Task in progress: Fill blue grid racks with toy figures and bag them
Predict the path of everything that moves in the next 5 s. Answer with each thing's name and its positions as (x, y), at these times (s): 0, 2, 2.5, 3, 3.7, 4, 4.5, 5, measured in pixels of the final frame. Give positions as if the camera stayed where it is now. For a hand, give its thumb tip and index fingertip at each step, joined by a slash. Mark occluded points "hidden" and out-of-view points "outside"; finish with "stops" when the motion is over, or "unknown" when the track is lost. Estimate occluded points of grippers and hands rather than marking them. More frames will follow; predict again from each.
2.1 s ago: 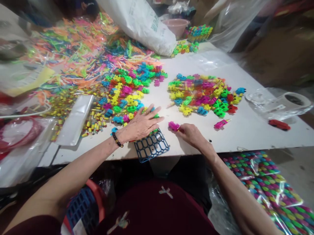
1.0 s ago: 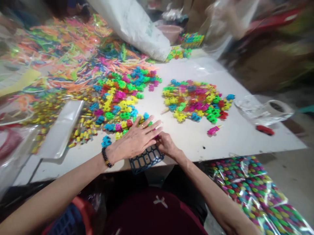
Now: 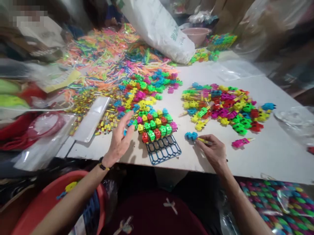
blue grid rack: (162, 146) (162, 146) (162, 146) (162, 146) (171, 139) (172, 138) stops
blue toy figure: (191, 136) hidden hidden (184, 138) (192, 138) (189, 136) (198, 141) (170, 137)
left hand: (134, 126)/(133, 112) (106, 145)/(111, 142) (69, 138)/(75, 135) (141, 151)/(141, 145) (163, 134)/(164, 133) (164, 134)/(163, 134) (162, 134)/(163, 134) (161, 134)/(162, 136)

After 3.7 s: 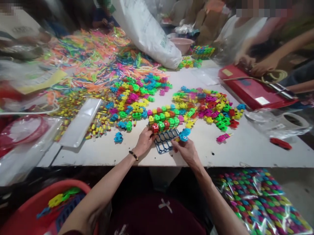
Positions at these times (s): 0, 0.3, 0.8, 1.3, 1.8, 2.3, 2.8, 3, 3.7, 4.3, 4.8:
blue grid rack: (165, 137) (166, 137) (168, 136) (167, 137) (168, 135) (163, 143) stops
blue toy figure: (184, 134) (182, 133) (189, 138) (164, 135) (158, 134) (152, 142) (152, 142) (152, 142) (150, 142) (152, 142) hidden
green toy figure: hidden hidden hidden hidden hidden hidden (189, 123) (183, 136) stops
magenta toy figure: (223, 138) (223, 138) (223, 138) (223, 138) (223, 138) (223, 138) (223, 138) (223, 138) (223, 138) (212, 133) (180, 144)
left hand: (157, 134)/(158, 133) (158, 134)/(157, 134) (156, 134)/(157, 134) (155, 134)/(156, 136) (154, 134)/(156, 135) (148, 139)/(149, 144) (134, 137)/(139, 130) (148, 142)/(155, 133) (150, 142)/(156, 138) (138, 130)/(144, 121) (156, 141)/(164, 130)
right hand: (171, 140)/(174, 142) (175, 144)/(176, 144) (194, 147)/(198, 151) (156, 141)/(159, 141) (156, 141)/(156, 141) (201, 119)/(197, 111) (191, 128)/(193, 129) (190, 140)/(191, 140) (150, 150)/(148, 149) (215, 140)/(216, 143) (184, 150)/(188, 156)

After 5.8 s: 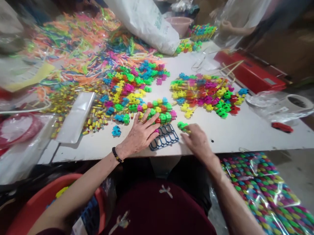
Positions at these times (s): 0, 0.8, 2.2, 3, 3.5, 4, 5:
green toy figure: (183, 126) (161, 132) hidden hidden hidden hidden hidden
yellow toy figure: (186, 111) (186, 111) (167, 127) (162, 126) stops
red toy figure: hidden hidden hidden hidden (187, 120) (184, 125) (168, 129)
left hand: (157, 134)/(161, 127) (162, 130)/(168, 120) (167, 129)/(173, 117) (166, 127)/(171, 115) (167, 121)/(170, 110) (168, 126)/(172, 114) (165, 129)/(172, 122)
right hand: (180, 134)/(180, 131) (159, 137)/(161, 137) (165, 134)/(164, 134) (181, 86)/(186, 89) (188, 124)/(190, 125) (175, 131)/(176, 131) (173, 128)/(170, 129)

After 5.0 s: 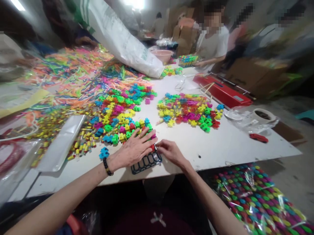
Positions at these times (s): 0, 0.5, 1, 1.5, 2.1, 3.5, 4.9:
blue grid rack: (145, 159) (145, 159) (145, 159) (145, 159) (145, 159) (145, 159) (144, 149)
red toy figure: (153, 148) (149, 139) stops
yellow toy figure: (171, 123) (163, 130) (162, 138) (167, 135) (165, 136) (154, 136) (154, 136)
blue toy figure: (167, 119) (167, 119) (167, 119) (167, 119) (167, 119) (165, 121) (136, 160)
left hand: (151, 148)/(158, 140) (148, 141)/(152, 129) (152, 143)/(153, 129) (152, 142)/(154, 130) (151, 143)/(154, 131) (142, 137)/(145, 123) (133, 156)/(135, 157)
right hand: (160, 145)/(158, 146) (164, 125)/(168, 124) (168, 133)/(169, 135) (177, 141)/(174, 139) (155, 145)/(157, 144) (162, 129)/(162, 132) (136, 166)/(137, 167)

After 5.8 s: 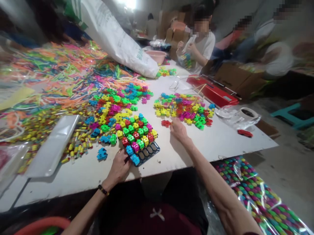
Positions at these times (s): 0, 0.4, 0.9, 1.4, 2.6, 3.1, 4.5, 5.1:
red toy figure: (166, 123) (168, 130) (150, 156) (142, 157) (139, 156) (139, 156) hidden hidden
left hand: (132, 157)/(136, 155) (127, 164)/(128, 161) (139, 164)/(139, 163) (137, 164)/(138, 166) (138, 155)/(143, 148) (137, 155)/(144, 147) (139, 156)/(142, 151) (142, 156)/(146, 146)
right hand: (171, 127)/(168, 122) (170, 137)/(174, 139) (142, 162)/(145, 160) (139, 162)/(141, 163) (151, 102)/(157, 99) (156, 115)/(160, 110) (169, 153)/(171, 156) (169, 156)/(171, 158)

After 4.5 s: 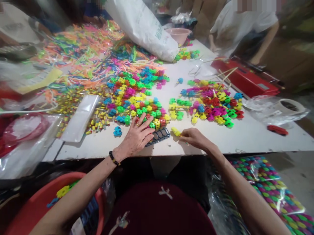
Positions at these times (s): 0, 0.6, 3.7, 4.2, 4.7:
yellow toy figure: (176, 133) (176, 135) hidden (156, 134) (156, 134)
green toy figure: hidden hidden (180, 119) (184, 131) (183, 131)
left hand: (152, 135)/(155, 132) (154, 135)/(159, 127) unknown
right hand: (181, 137)/(183, 141) (181, 140)/(182, 143) (187, 126)/(186, 124) (192, 138)/(190, 138) (192, 139)/(190, 139)

